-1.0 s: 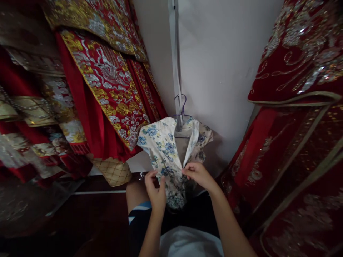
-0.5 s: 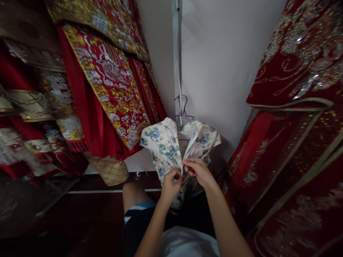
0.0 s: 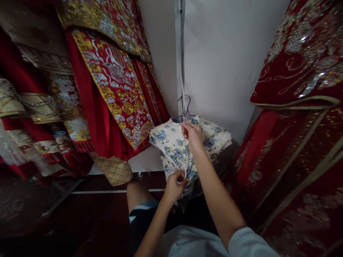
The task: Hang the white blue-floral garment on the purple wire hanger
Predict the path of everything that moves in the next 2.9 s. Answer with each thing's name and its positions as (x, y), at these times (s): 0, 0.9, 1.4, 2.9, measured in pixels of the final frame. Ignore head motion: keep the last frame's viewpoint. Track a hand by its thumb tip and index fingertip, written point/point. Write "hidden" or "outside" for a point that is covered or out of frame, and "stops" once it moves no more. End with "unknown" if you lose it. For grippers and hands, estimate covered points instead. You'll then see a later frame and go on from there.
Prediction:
white blue-floral garment: (185, 153) (187, 157) (178, 157) (188, 176)
left hand: (188, 180)/(185, 181) (181, 123)/(181, 125) unknown
right hand: (184, 124)/(183, 127) (186, 135)/(187, 139) (183, 158)/(184, 162) (205, 145)/(209, 145)

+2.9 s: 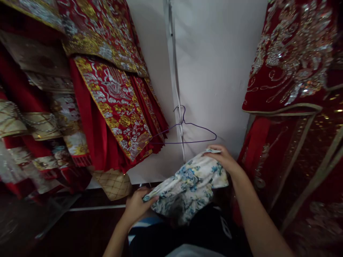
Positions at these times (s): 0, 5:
white blue-floral garment: (188, 187) (175, 168)
right hand: (203, 154)/(207, 153) (191, 177)/(191, 177)

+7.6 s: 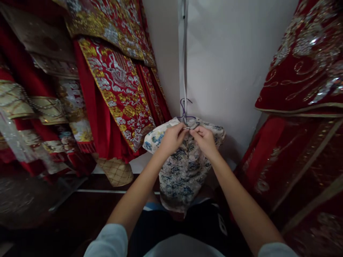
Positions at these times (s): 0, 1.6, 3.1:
white blue-floral garment: (184, 161) (185, 184) (180, 167)
left hand: (188, 130)/(188, 132) (187, 161)/(188, 161) (162, 141)/(163, 143)
right hand: (190, 131)/(193, 137) (189, 159)/(177, 164) (188, 143)/(190, 146)

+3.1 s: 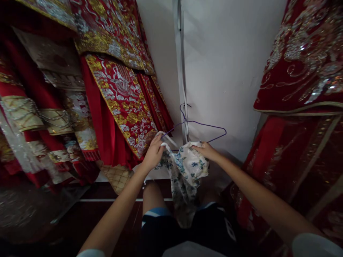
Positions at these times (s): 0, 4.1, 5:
white blue-floral garment: (185, 171) (187, 164) (188, 163)
left hand: (165, 147)/(166, 149) (172, 174)/(185, 173) (188, 185)/(188, 182)
right hand: (191, 147)/(193, 150) (200, 175)/(198, 179) (187, 180)/(190, 188)

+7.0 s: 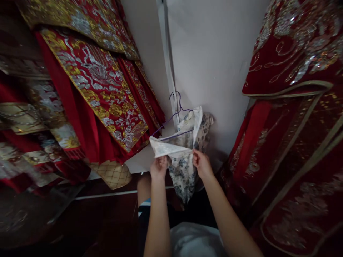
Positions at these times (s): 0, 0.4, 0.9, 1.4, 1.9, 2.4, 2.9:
white blue-floral garment: (182, 156) (192, 151) (186, 177) (185, 187) (178, 173) (177, 174) (181, 166)
left hand: (160, 158)/(159, 158) (172, 157)/(173, 160) (177, 154)/(180, 155) (178, 176)/(180, 175) (156, 183)/(149, 191) (148, 165)/(148, 169) (162, 130)/(162, 129)
right hand: (194, 150)/(194, 154) (205, 152)/(207, 156) (189, 153)/(186, 161) (183, 177)/(179, 173) (188, 136)/(185, 131) (202, 136)/(201, 138) (198, 142)/(194, 144)

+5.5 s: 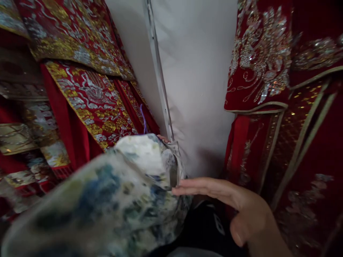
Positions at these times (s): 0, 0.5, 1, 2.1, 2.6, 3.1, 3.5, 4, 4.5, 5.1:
white blue-floral garment: hidden hidden (168, 167) (168, 169) (170, 164) (172, 160) (174, 168) (171, 166) (172, 167) (175, 198)
right hand: (246, 253)/(184, 185) (224, 236)/(183, 211) (180, 180)/(181, 182) (175, 183)/(180, 189) (175, 172)/(177, 177) (171, 135)/(171, 138) (176, 139)/(177, 143) (173, 146)/(175, 149) (181, 171)/(182, 176) (167, 188)/(169, 190)

